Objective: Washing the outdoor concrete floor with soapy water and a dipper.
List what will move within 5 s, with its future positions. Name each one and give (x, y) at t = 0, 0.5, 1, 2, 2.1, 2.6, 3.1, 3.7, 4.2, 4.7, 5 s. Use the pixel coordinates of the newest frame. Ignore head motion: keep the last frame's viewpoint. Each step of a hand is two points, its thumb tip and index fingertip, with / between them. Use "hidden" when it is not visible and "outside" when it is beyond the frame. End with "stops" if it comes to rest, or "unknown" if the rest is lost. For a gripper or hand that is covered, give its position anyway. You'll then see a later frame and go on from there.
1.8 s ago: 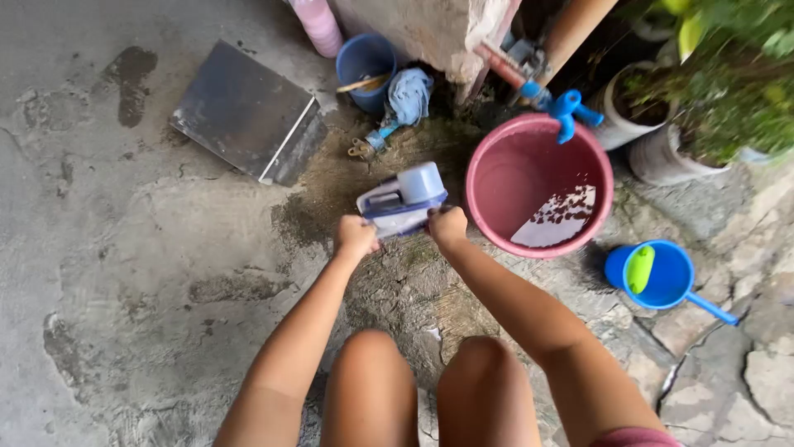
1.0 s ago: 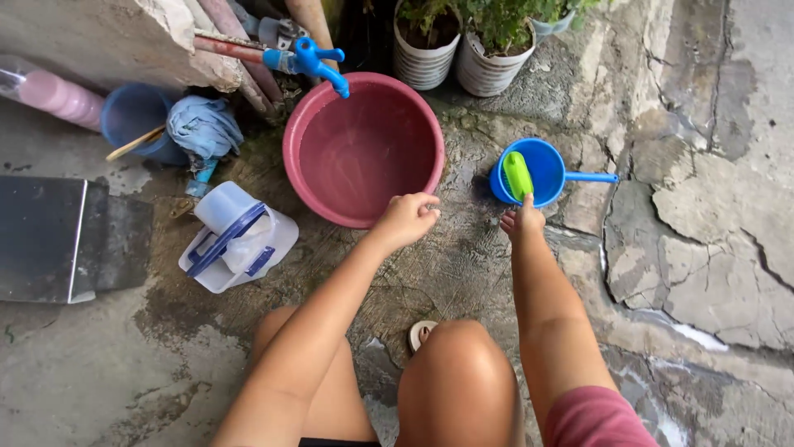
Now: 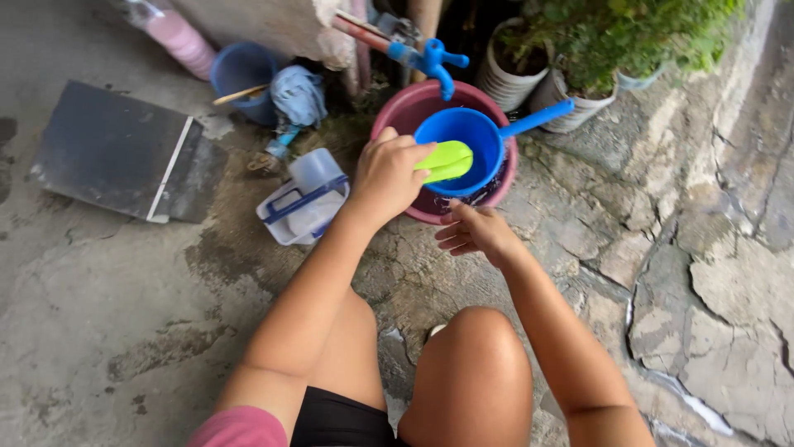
green scrub brush: (443, 160) (307, 151) (269, 84) (248, 69) stops
clear plastic detergent container: (301, 214) (301, 214) (301, 214) (301, 214) (301, 214) (301, 214) (315, 187) (321, 187) (315, 190) (306, 190) (319, 175)
blue container lid with clear cup: (310, 185) (310, 185) (310, 185) (299, 171) (270, 174) (148, 136) (144, 130) stops
left hand: (427, 174)/(435, 147) (249, 166)/(238, 141) (187, 187)/(174, 172) (263, 190)/(258, 179) (226, 196)/(224, 186) (162, 237)/(139, 219) (300, 199)/(299, 178) (300, 212)/(301, 210) (301, 216)/(299, 219) (322, 226)/(301, 220) (345, 204)/(326, 198)
right hand: (459, 204)/(447, 216) (272, 163)/(259, 141) (236, 63)/(260, 66) (284, 152)/(291, 148) (249, 160)/(260, 150) (143, 158)/(148, 124) (314, 166)/(313, 162) (331, 189)/(331, 187) (321, 200)/(324, 189) (328, 198)/(329, 193) (344, 173)/(345, 170)

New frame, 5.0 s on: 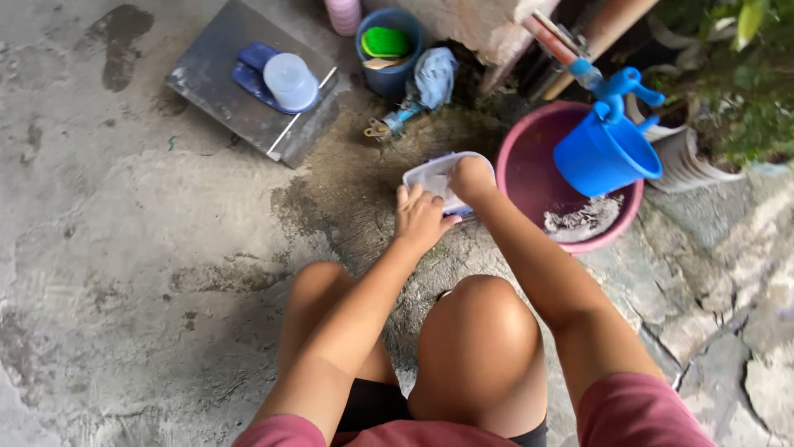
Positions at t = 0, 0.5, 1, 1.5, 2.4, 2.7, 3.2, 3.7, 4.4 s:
blue plastic dipper: (605, 151) (605, 151) (605, 151) (611, 153) (581, 181) (549, 179) stops
clear plastic detergent container: (444, 184) (471, 181) (471, 181) (471, 181) (471, 181) (435, 184) (406, 171) (413, 178) (424, 182)
blue faucet handle: (644, 91) (644, 91) (662, 92) (636, 75) stops
left hand: (461, 222)/(440, 208) (478, 178)/(480, 181) (470, 195)/(463, 187) (473, 197)/(470, 193) (540, 171)/(542, 160) (500, 156)/(491, 154) (417, 141)/(413, 148) (399, 140)/(401, 141) (410, 142)/(409, 150)
right hand: (452, 182)/(453, 180) (565, 183)/(574, 161) (640, 122)/(708, 80) (595, 167)/(595, 162) (542, 195)/(546, 190) (469, 198)/(472, 216) (425, 160)/(437, 156) (389, 174)/(392, 168) (400, 171)/(398, 169)

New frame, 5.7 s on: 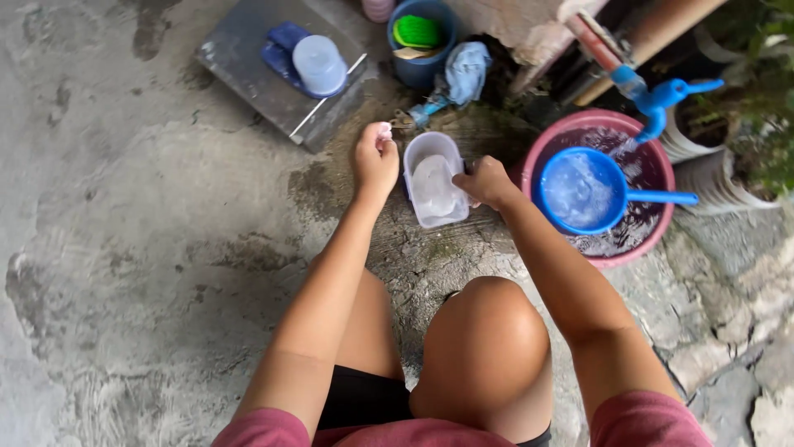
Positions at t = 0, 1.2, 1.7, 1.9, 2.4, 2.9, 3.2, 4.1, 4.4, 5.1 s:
blue plastic dipper: (582, 190) (582, 190) (582, 190) (582, 190) (623, 168) (606, 183) (655, 196) stops
clear plastic detergent container: (435, 180) (355, 127) (341, 126) (349, 139) (410, 143) stops
left hand: (388, 139)/(387, 125) (303, 114)/(296, 97) (307, 117)/(302, 98) (321, 114)/(317, 100) (575, 165)/(584, 154) (555, 221)/(553, 217) (566, 212)/(565, 208) (584, 194)/(587, 187) (586, 198)/(587, 190) (587, 201)/(582, 199)
right hand: (454, 179)/(469, 187) (347, 146)/(345, 147) (341, 130)/(343, 134) (346, 120)/(355, 116) (605, 187)/(627, 157) (609, 197)/(621, 201) (603, 167)/(619, 162) (609, 182)/(615, 172) (610, 182)/(609, 176) (584, 194)/(584, 192)

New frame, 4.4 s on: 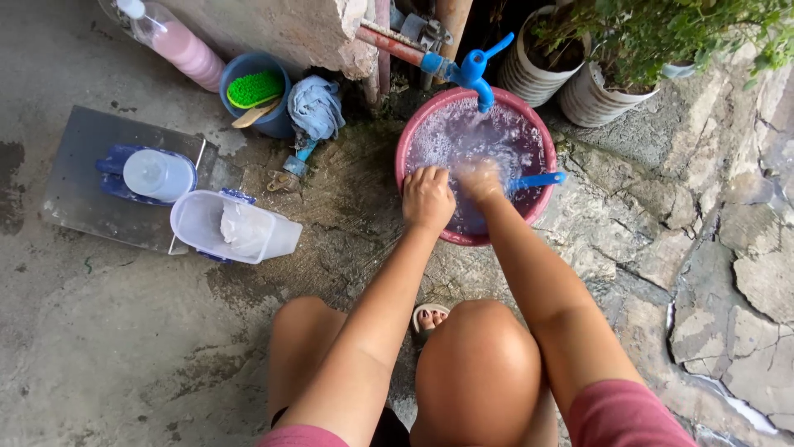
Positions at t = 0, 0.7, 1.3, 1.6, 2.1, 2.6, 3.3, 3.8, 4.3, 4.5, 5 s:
blue plastic dipper: (469, 186) (469, 186) (468, 166) (481, 167) (529, 271) outside hidden (651, 424) (582, 130) (523, 147) (511, 147)
left hand: (446, 183)/(444, 174) (449, 184)/(446, 183) (448, 181)/(445, 177) (450, 207)/(446, 189) (406, 285)/(400, 267) outside outside outside (483, 291)/(468, 278) (455, 266)/(442, 256) (442, 294)/(431, 285)
right hand: (471, 150)/(468, 145) (462, 166)/(462, 164) (489, 183)/(495, 180) (495, 191)/(511, 183) (560, 285)/(575, 286) outside outside (595, 339)/(609, 356) (586, 195)/(579, 177) (541, 202)/(537, 188) (513, 193)/(533, 201)

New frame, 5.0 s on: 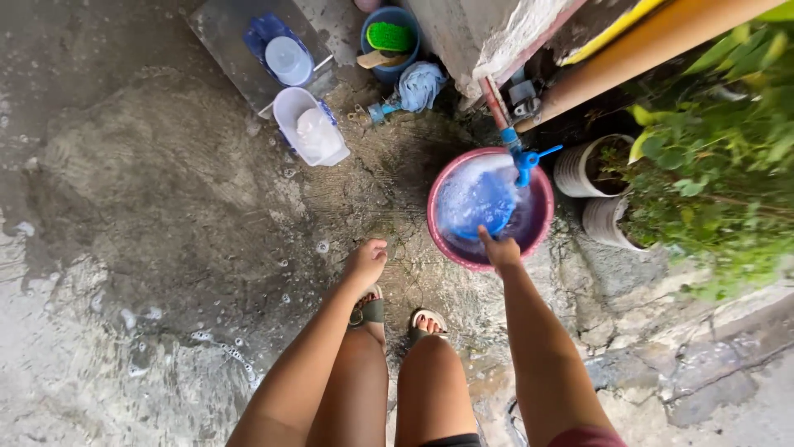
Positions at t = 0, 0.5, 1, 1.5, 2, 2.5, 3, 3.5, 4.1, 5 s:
blue plastic dipper: (484, 204) (417, 335) outside outside outside outside hidden hidden outside hidden
left hand: (386, 254)/(385, 244) (346, 333)/(345, 321) (31, 444)/(28, 427) outside outside outside outside outside outside outside
right hand: (478, 229)/(488, 244) (442, 394)/(474, 394) outside outside outside outside outside outside outside unknown

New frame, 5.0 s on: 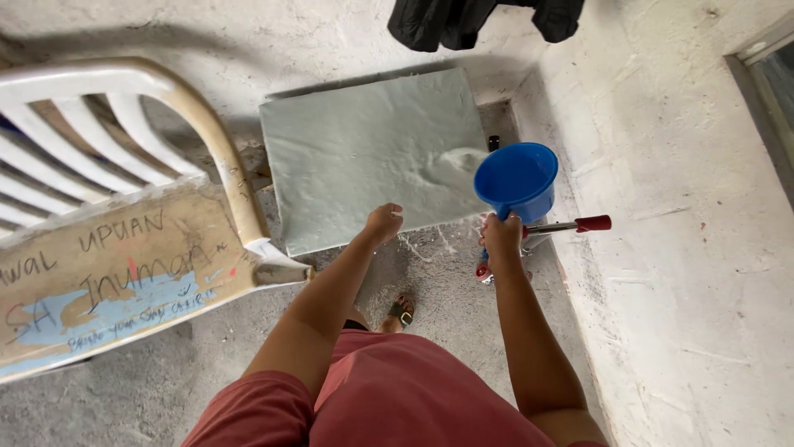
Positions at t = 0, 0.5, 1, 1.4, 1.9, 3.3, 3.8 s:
blue plastic dipper: (516, 180) (425, 193) (453, 99) (522, 150) outside outside outside
left hand: (398, 219)/(399, 208) (386, 200)/(391, 193) (430, 125)/(433, 126) (479, 186)/(479, 186) (469, 408)/(469, 411) outside outside
right hand: (486, 217)/(488, 216) (422, 232)/(424, 226) (427, 167)/(450, 142) (469, 200)/(491, 185) outside outside outside

